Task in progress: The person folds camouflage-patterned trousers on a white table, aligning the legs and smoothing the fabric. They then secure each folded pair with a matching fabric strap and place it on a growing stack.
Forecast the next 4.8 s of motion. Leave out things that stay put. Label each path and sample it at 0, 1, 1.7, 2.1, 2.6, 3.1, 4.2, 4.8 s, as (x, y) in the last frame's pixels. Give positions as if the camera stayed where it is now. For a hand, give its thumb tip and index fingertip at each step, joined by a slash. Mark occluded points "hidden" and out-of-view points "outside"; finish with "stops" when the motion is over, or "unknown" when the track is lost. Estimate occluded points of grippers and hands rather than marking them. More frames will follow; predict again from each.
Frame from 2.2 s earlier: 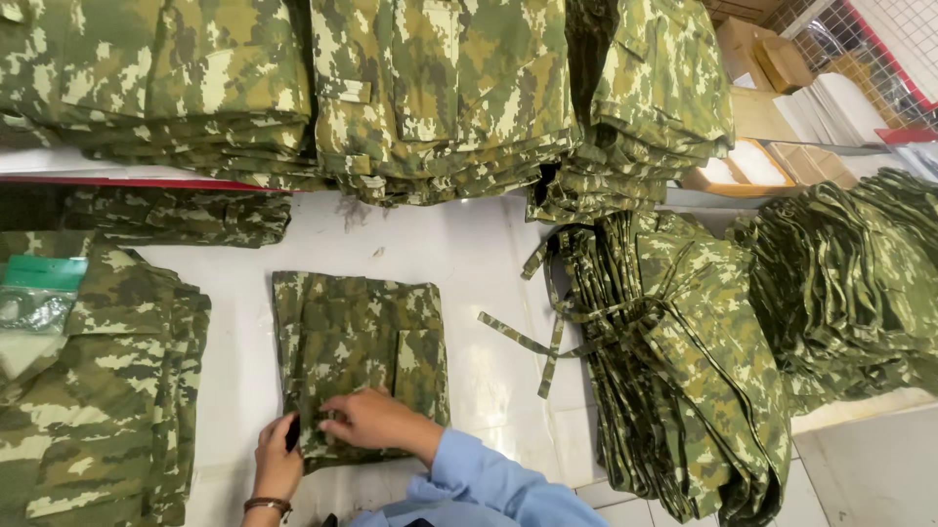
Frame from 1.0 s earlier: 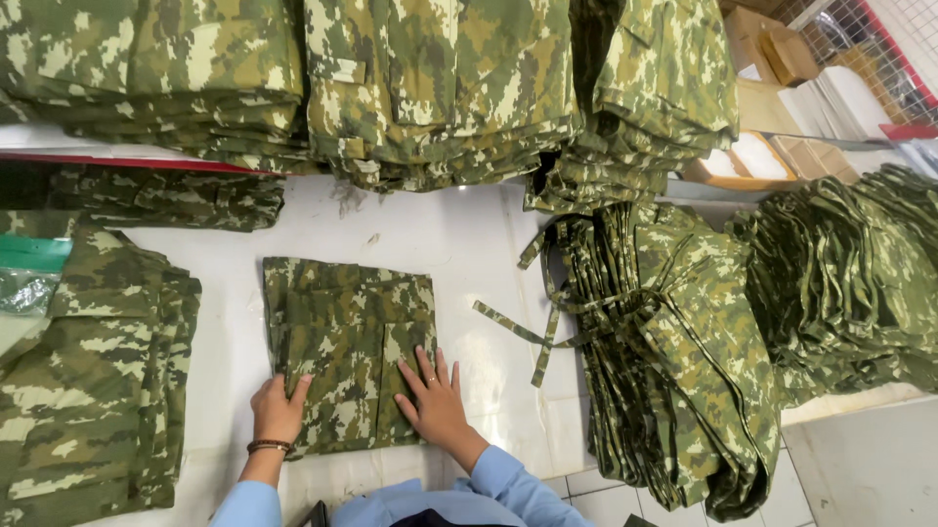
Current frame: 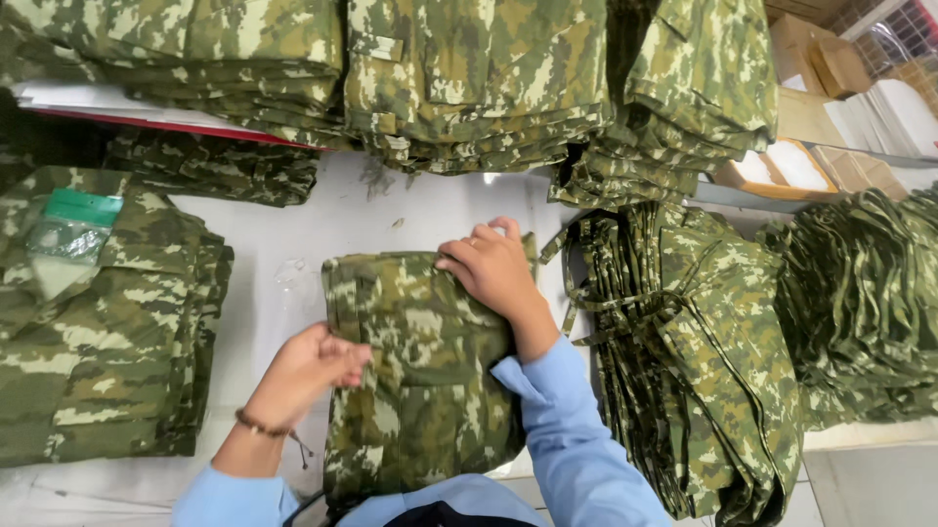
camouflage trousers: (422, 373) (226, 236) outside hidden hidden hidden hidden hidden
camouflage trousers with drawstrings: (725, 337) (725, 337) (725, 337) (734, 363) (736, 364) (772, 393) (414, 354) (397, 347)
left hand: (367, 354)/(351, 337) (160, 260)/(100, 329) (173, 87)/(122, 16) (321, 305)/(321, 276) (367, 356)/(372, 340) (380, 372)/(385, 357) (324, 428)/(309, 408) (299, 426)/(286, 410)
right hand: (436, 261)/(445, 254) (366, 202)/(377, 203) (503, 200)/(503, 188) (758, 486)/(753, 493) (786, 526)/outside outside (582, 419)/(601, 427) (314, 407)/(315, 362)

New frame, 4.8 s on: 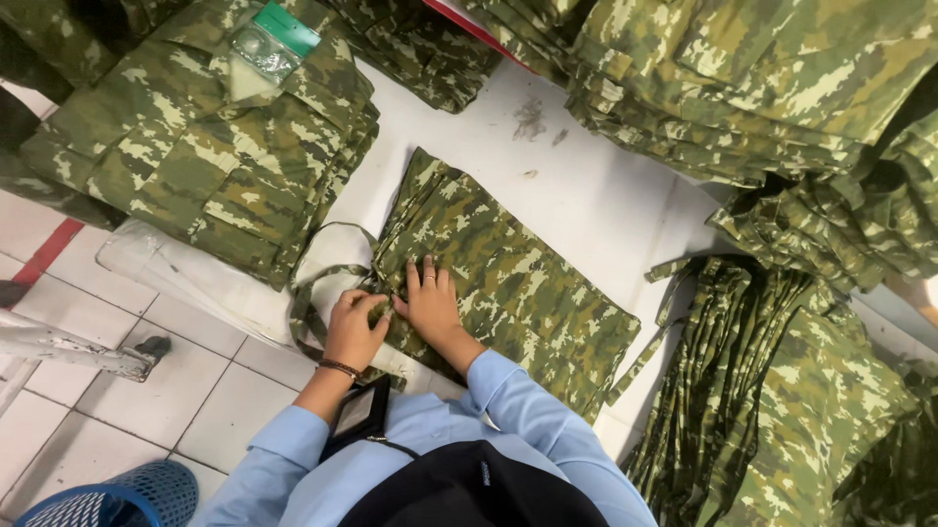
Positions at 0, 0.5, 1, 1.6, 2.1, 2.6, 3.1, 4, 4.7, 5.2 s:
left hand: (382, 312)/(376, 292) (382, 328)/(365, 300) (425, 294)/(422, 278) (419, 293)/(424, 292) (438, 305)/(441, 301) (456, 311)/(453, 308) (366, 297)/(360, 298) (354, 325)/(365, 311) (349, 348)/(348, 357) (337, 361)/(323, 355)
right hand: (395, 302)/(413, 263) (591, 299)/(598, 297) (414, 332)/(438, 274) (445, 283)/(427, 286) (447, 290)/(436, 291) (485, 292)/(479, 291) (394, 281)/(397, 257) (440, 203)/(459, 198) (369, 331)/(367, 315) (372, 351)/(376, 317)

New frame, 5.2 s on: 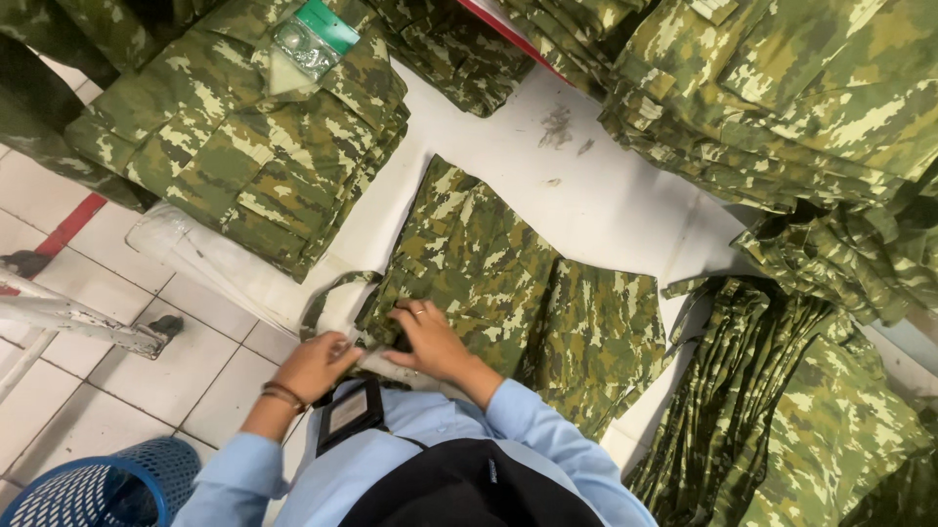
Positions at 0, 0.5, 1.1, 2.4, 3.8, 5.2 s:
camouflage trousers with drawstrings: (520, 293) (527, 297) (533, 296) (545, 283) (531, 294) (539, 291)
left hand: (357, 355)/(341, 348) (415, 271)/(406, 276) (441, 209)/(445, 207) (320, 329)/(308, 339) (343, 286)/(342, 284) (388, 290)/(399, 282)
right hand: (390, 348)/(396, 315) (439, 276)/(441, 266) (412, 315)/(412, 303) (466, 259)/(484, 247) (388, 319)/(388, 291) (403, 291)/(405, 278)

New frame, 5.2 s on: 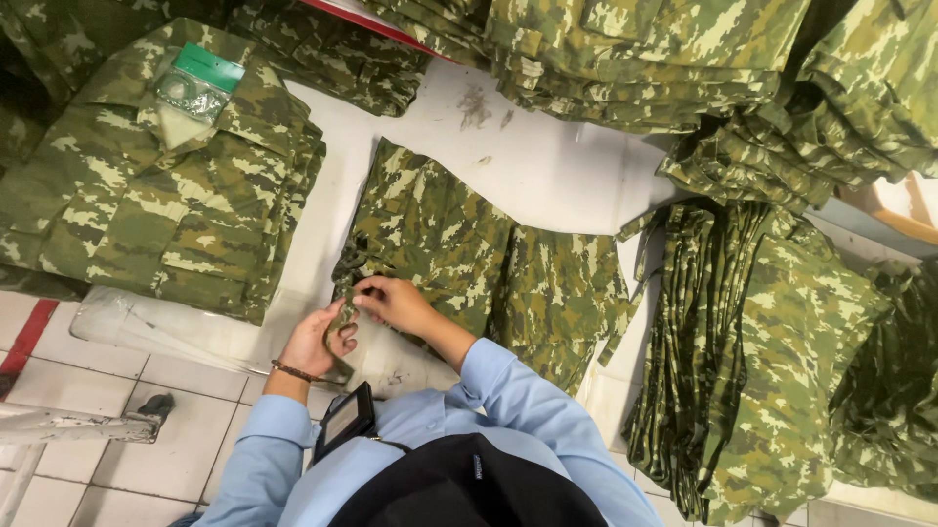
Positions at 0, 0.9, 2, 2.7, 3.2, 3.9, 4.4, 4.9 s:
camouflage trousers with drawstrings: (487, 266) (474, 268) (488, 268) (488, 269) (476, 281) (461, 280) (482, 280) (486, 284)
left hand: (342, 306)/(351, 296) (328, 354)/(335, 349) (362, 252)/(359, 257) (376, 199)/(371, 180) (384, 267)/(377, 248) (368, 265)/(343, 247) (379, 267)/(360, 260) (387, 302)/(372, 281)
right hand: (355, 303)/(355, 290) (361, 328)/(353, 296) (379, 308)/(377, 298) (554, 303)/(577, 305) (599, 274)/(608, 276) (505, 357)/(515, 310) (589, 390)/(599, 349) (607, 398)/(619, 353)

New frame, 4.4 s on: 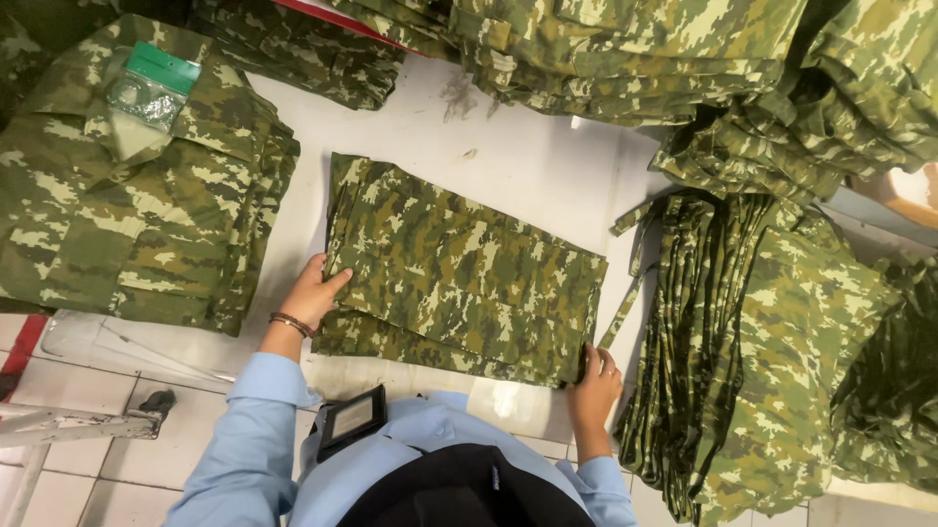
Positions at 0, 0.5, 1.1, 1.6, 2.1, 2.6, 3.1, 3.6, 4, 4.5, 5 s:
camouflage trousers with drawstrings: (462, 275) (464, 281) (464, 278) (403, 260) (405, 270) (412, 276) (475, 297) (450, 293) (441, 308) outside outside
left hand: (348, 267)/(331, 258) (359, 303)/(344, 280) (366, 310)/(342, 279) (315, 260)/(333, 277) (376, 282)/(358, 249) (379, 293)/(331, 280) (451, 372)/(414, 259) (395, 261)/(373, 259) (399, 295)/(372, 279) outside outside
right hand: (575, 386)/(585, 345) (591, 398)/(605, 351) (577, 328)/(590, 330) (354, 349)/(358, 304) (448, 231)/(456, 206) (382, 385)/(382, 320) (526, 284)/(505, 265) (509, 292)/(535, 274) (491, 315)/(493, 299) outside outside

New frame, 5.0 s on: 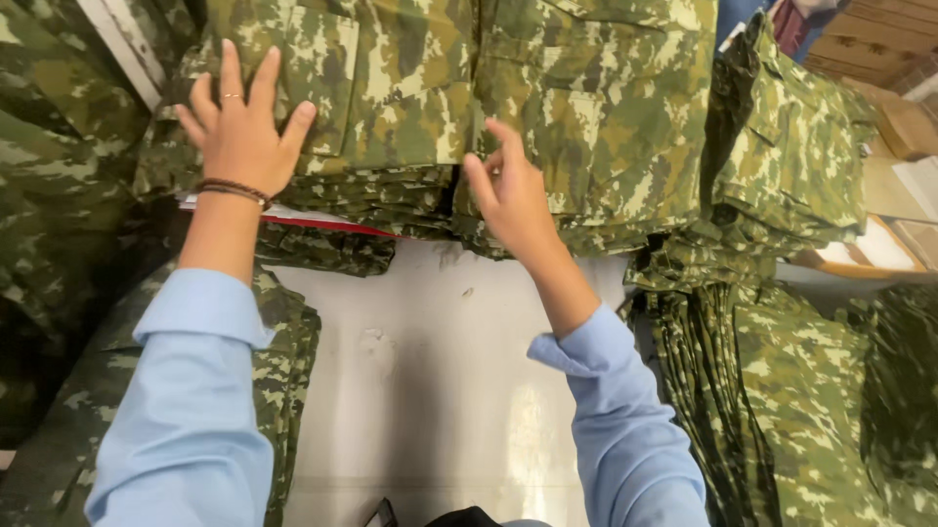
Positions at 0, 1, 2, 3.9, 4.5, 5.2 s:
camouflage trousers with drawstrings: (344, 81) (423, 198) (423, 198) hidden hidden hidden
camouflage trousers with drawstrings: (806, 410) (822, 437) (574, 397) (576, 451) (585, 457) (557, 356)
left hand: (305, 103)/(273, 53) (471, 387)/(469, 361) (392, 434)/(407, 434) (374, 453)/(357, 436) (456, 396)/(448, 352) (341, 391)/(380, 361)
right hand: (472, 163)/(489, 126) outside (782, 361)/(777, 358) unknown

